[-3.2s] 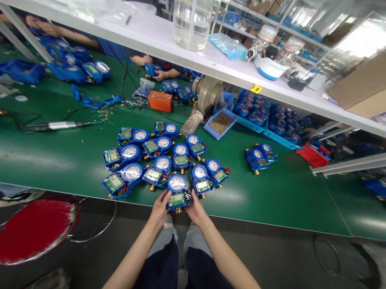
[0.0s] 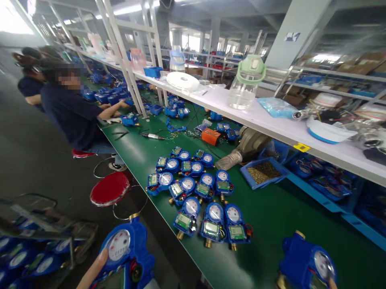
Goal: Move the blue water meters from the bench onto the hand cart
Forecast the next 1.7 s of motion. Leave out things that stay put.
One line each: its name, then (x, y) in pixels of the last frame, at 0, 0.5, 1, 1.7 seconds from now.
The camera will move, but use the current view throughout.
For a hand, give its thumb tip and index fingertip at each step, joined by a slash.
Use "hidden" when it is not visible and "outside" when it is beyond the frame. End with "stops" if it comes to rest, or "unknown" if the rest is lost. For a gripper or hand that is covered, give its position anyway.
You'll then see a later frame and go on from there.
blue water meter: (122, 257) (37, 219) (72, 160) (148, 133)
blue water meter: hidden (147, 215) (120, 169) (146, 158)
left hand: (119, 239)/(123, 227) (53, 204)/(78, 200) (83, 159)/(90, 161) (154, 136)/(160, 142)

